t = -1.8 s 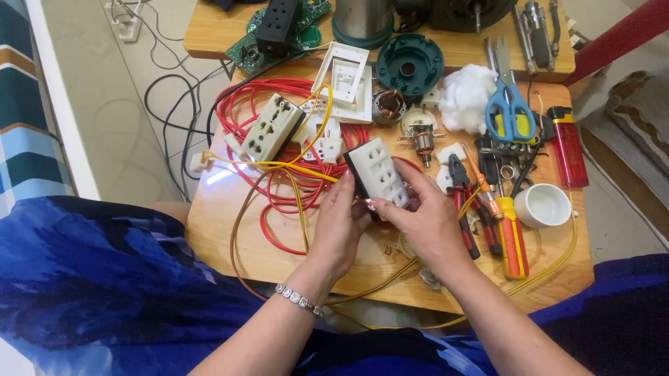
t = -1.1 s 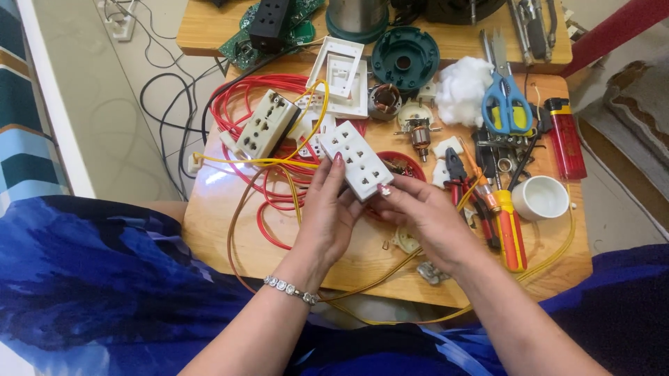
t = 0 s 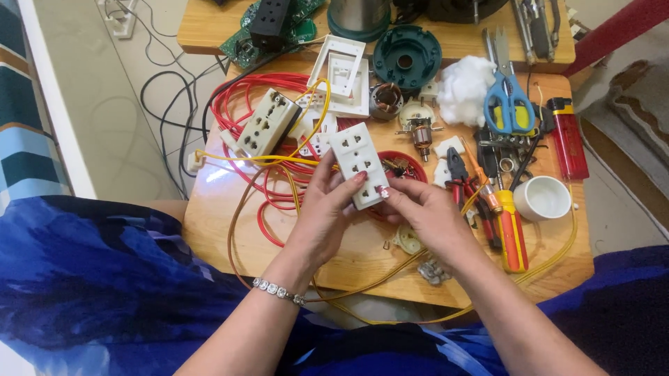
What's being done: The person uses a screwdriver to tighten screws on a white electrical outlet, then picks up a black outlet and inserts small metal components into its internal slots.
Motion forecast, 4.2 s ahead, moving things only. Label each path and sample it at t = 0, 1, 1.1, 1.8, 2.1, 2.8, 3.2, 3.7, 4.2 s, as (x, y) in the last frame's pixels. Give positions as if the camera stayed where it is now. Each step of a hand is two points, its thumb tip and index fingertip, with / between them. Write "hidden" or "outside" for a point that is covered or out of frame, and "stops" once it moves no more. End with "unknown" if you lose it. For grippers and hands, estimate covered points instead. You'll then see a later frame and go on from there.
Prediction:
white three-socket outlet with black base: (360, 165) (351, 181) stops
left hand: (368, 175)/(341, 147) (357, 188)/(328, 156) (357, 188)/(328, 156) (358, 190)/(332, 160) stops
right hand: (385, 194)/(387, 184) (426, 187)/(423, 175) (423, 191)/(418, 182) (404, 184)/(404, 180) (402, 183)/(407, 179) (403, 187)/(405, 183) (417, 175)/(416, 168) (424, 172)/(415, 170) (409, 187)/(408, 184)

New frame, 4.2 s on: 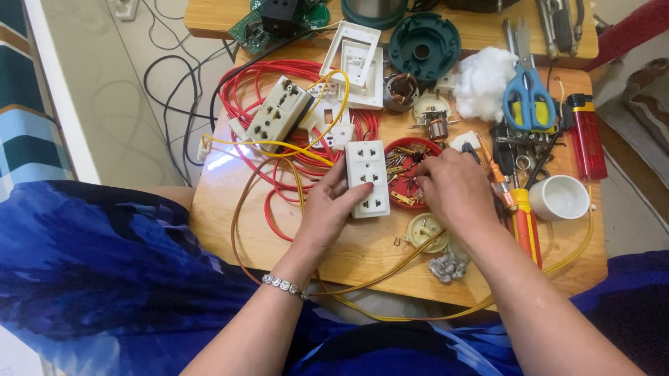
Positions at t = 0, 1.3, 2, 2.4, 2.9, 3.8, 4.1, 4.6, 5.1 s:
small metal screw: hidden (419, 151) (370, 161) (372, 166) (372, 168) (365, 164) stops
left hand: (374, 185)/(348, 154) (370, 183)/(345, 154) (375, 187)/(356, 157) (377, 189)/(354, 155) (380, 189)/(362, 158) (371, 185)/(357, 163) stops
right hand: (422, 182)/(420, 179) (424, 158)/(424, 153) (379, 159)/(375, 156) (381, 168)/(380, 162) (382, 169)/(385, 162) (435, 161)/(422, 156) (426, 161)/(409, 156) (425, 167)/(416, 162) (438, 164)/(429, 158)

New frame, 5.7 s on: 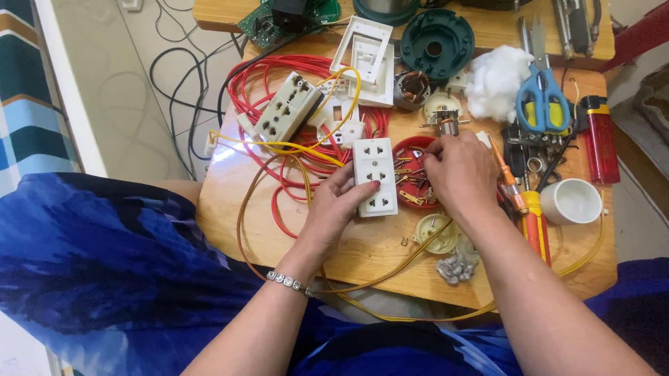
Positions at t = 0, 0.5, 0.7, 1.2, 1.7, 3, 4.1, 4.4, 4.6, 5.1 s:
white three-socket outlet with black base: (374, 178) (375, 178) (375, 177) (376, 175) (376, 175) (377, 175) (376, 177) (374, 176) (370, 168) (363, 160)
thin orange tester screwdriver: (506, 173) (506, 173) (506, 173) (506, 173) (506, 173) (506, 173) (514, 180) (521, 164) (464, 172) (421, 194)
small metal screw: (374, 163) (374, 163) (375, 162) (377, 160) (377, 161) (378, 162) (376, 163) (373, 163) (370, 156) (367, 151)
small metal screw: hidden hidden hidden (420, 176) (383, 185) (381, 188) (380, 188) (380, 187) (378, 180) (371, 176)
left hand: (380, 182)/(364, 160) (381, 184)/(363, 160) (382, 184)/(363, 159) (381, 180)/(363, 157) (378, 176)/(363, 155) (379, 176)/(365, 155) (374, 178)/(370, 158) (375, 179)/(364, 161) (379, 174)/(358, 145) (375, 163)/(351, 130)
right hand: (428, 158)/(431, 155) (435, 161)/(434, 163) (436, 162)/(432, 162) (426, 179)/(424, 167) (390, 187)/(390, 179) (391, 190)/(397, 184) (510, 204)/(523, 193) (517, 180)/(522, 185) (473, 196)/(467, 183) (443, 207)/(423, 183)

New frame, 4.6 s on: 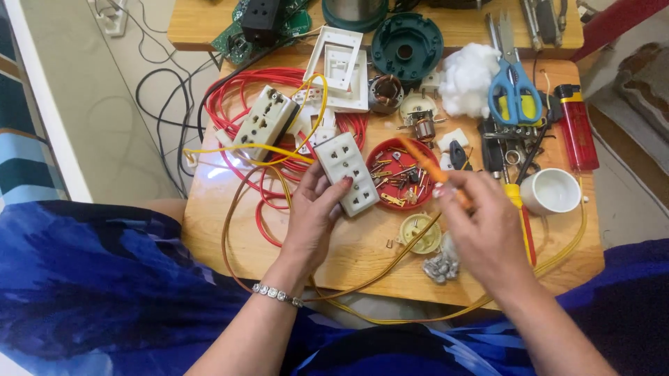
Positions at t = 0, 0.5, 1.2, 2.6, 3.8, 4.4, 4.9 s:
thin orange tester screwdriver: (434, 172) (387, 198) (397, 196) (395, 198) (397, 193) (407, 198) (404, 200)
small metal screw: (345, 163) (340, 158) (350, 169) (355, 175) stops
left hand: (354, 180)/(334, 153) (347, 170)/(325, 139) (349, 178)/(322, 148) (352, 180)/(332, 160) stops
right hand: (446, 195)/(441, 182) (414, 208)/(394, 186) (421, 206)/(405, 192) (416, 205)/(402, 189) (423, 201)/(416, 195) (421, 215)/(430, 199) (410, 221)/(421, 195)

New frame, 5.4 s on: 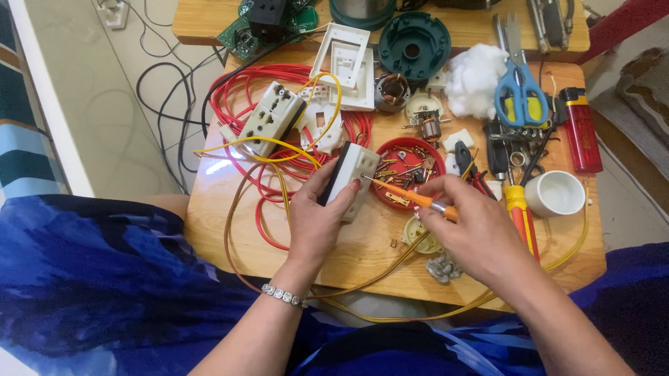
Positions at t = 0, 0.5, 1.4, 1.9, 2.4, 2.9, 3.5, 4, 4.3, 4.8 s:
thin orange tester screwdriver: (413, 197) (402, 196) (403, 202) (398, 201) (401, 207) (393, 200) (398, 205) (403, 212) (403, 211) (394, 205)
right hand: (423, 214)/(422, 192) (428, 198)/(414, 195) (400, 215)/(398, 195) (406, 201)/(401, 195) (399, 219)/(390, 196) (404, 207)/(392, 202) (400, 217)/(388, 198) (399, 205)/(388, 209) (402, 203)/(388, 203) (399, 213)/(387, 198)

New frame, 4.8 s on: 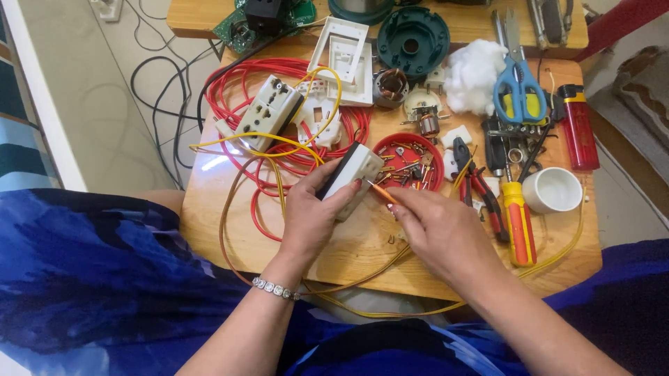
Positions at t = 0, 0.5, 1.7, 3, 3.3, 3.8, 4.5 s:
white three-socket outlet with black base: (350, 179) (349, 178) (347, 177) (349, 179) (350, 178) (348, 164) (350, 152)
thin orange tester screwdriver: (392, 200) (388, 197) (398, 202) (399, 203) (400, 205) (416, 166) (412, 162)
small metal screw: (366, 179) (364, 177) (363, 176) (364, 179) (365, 178) (354, 152) (338, 148)
small metal screw: hidden hidden hidden hidden hidden (348, 179) (365, 156)
left hand: (363, 184)/(344, 159) (362, 183)/(343, 158) (359, 181)/(341, 157) (362, 184)/(345, 159) (363, 182)/(344, 158) (352, 157)/(335, 138) (362, 160)/(325, 143)
right hand: (397, 208)/(385, 192) (397, 202)/(384, 200) (401, 201)/(385, 196) (395, 198)/(378, 193) (392, 197)/(371, 199) (396, 174)/(395, 174) (390, 160)/(391, 151)

